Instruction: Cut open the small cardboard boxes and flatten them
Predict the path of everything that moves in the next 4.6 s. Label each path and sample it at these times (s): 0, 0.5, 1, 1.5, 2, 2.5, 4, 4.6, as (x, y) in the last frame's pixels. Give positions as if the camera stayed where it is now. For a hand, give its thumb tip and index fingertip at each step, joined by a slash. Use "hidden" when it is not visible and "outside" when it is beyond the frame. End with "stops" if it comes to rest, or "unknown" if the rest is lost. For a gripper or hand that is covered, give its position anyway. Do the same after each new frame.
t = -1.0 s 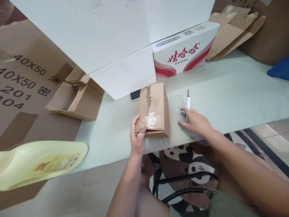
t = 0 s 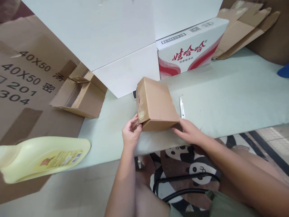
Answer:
small taped brown cardboard box: (156, 105) (158, 105) (159, 105) (154, 105) (159, 118) (163, 118) (158, 115) (158, 114)
white utility knife: (182, 108) (182, 108) (182, 108) (182, 108) (185, 112) (189, 107) (171, 119) (169, 129)
left hand: (141, 123)/(139, 119) (138, 121)/(140, 119) (140, 120)/(140, 116) (135, 120)/(136, 119) (136, 131)/(134, 125) (143, 134)/(142, 127) (140, 130)/(137, 120) (140, 131)/(137, 121)
right hand: (174, 128)/(168, 123) (171, 130)/(168, 131) (171, 130)/(168, 130) (171, 131)/(165, 127) (182, 119)/(179, 115) (164, 135)/(156, 128) (180, 122)/(174, 119) (181, 134)/(166, 129)

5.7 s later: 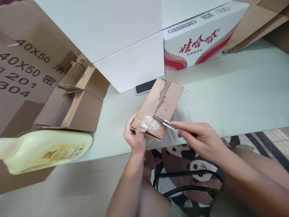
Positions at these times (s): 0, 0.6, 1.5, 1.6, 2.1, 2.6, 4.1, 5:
small taped brown cardboard box: (158, 109) (160, 110) (162, 110) (162, 110) (163, 110) (165, 112) (167, 112) (162, 110)
white utility knife: (170, 125) (171, 127) (173, 129) (172, 129) (174, 127) (175, 129) (178, 128) (173, 130)
left hand: (139, 123)/(136, 116) (140, 126)/(138, 116) (141, 126)/(139, 116) (141, 126)/(139, 116) (143, 126)/(140, 116) (143, 126)/(141, 116) (144, 126)/(143, 116) (142, 127)/(139, 118)
right hand: (181, 129)/(168, 124) (181, 132)/(168, 128) (179, 133)/(168, 127) (177, 133)/(167, 127) (184, 132)/(170, 127) (179, 130)/(169, 126) (191, 131)/(175, 128) (178, 134)/(166, 126)

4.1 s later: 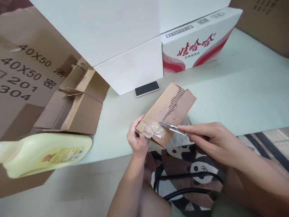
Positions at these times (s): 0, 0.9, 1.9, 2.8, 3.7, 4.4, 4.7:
small taped brown cardboard box: (166, 115) (161, 112) (159, 112) stops
white utility knife: (177, 130) (171, 132) stops
left hand: (143, 129)/(142, 119) (142, 129)/(138, 120) stops
right hand: (189, 133)/(174, 130) (177, 136)/(165, 128) (181, 137)/(167, 129) (180, 138)/(166, 129) (177, 137)/(165, 128) stops

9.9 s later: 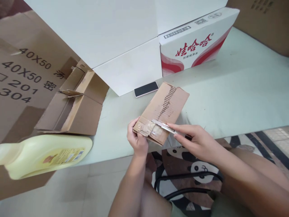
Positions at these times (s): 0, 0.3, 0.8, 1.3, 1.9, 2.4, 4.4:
small taped brown cardboard box: (162, 113) (162, 114) (161, 113) (167, 115) (169, 115) (172, 117) (156, 108)
white utility knife: (169, 129) (168, 129) (169, 126) (194, 127) (186, 132) (190, 150) (185, 112)
left hand: (140, 128)/(139, 119) (140, 128)/(139, 120) (139, 127)/(139, 120) (149, 134)/(146, 122) (160, 139)/(155, 125) (162, 143)/(157, 126) (137, 118)/(135, 116)
right hand: (174, 133)/(163, 126) (173, 135)/(162, 127) (176, 131)/(166, 123) (180, 131)/(187, 140) (176, 132)/(176, 138) (176, 137)/(175, 142) (182, 117)/(179, 117)

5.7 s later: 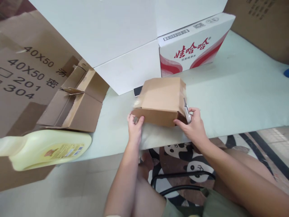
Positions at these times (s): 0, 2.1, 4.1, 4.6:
small taped brown cardboard box: (160, 101) (151, 131) (172, 160) (156, 116)
white utility knife: (187, 113) (188, 121) (189, 103) (195, 111)
left hand: (143, 116)/(139, 113) (126, 117)/(129, 120) unknown
right hand: (173, 120)/(187, 114) (180, 126)/(176, 112) (195, 102)/(192, 109) (179, 115)/(177, 113)

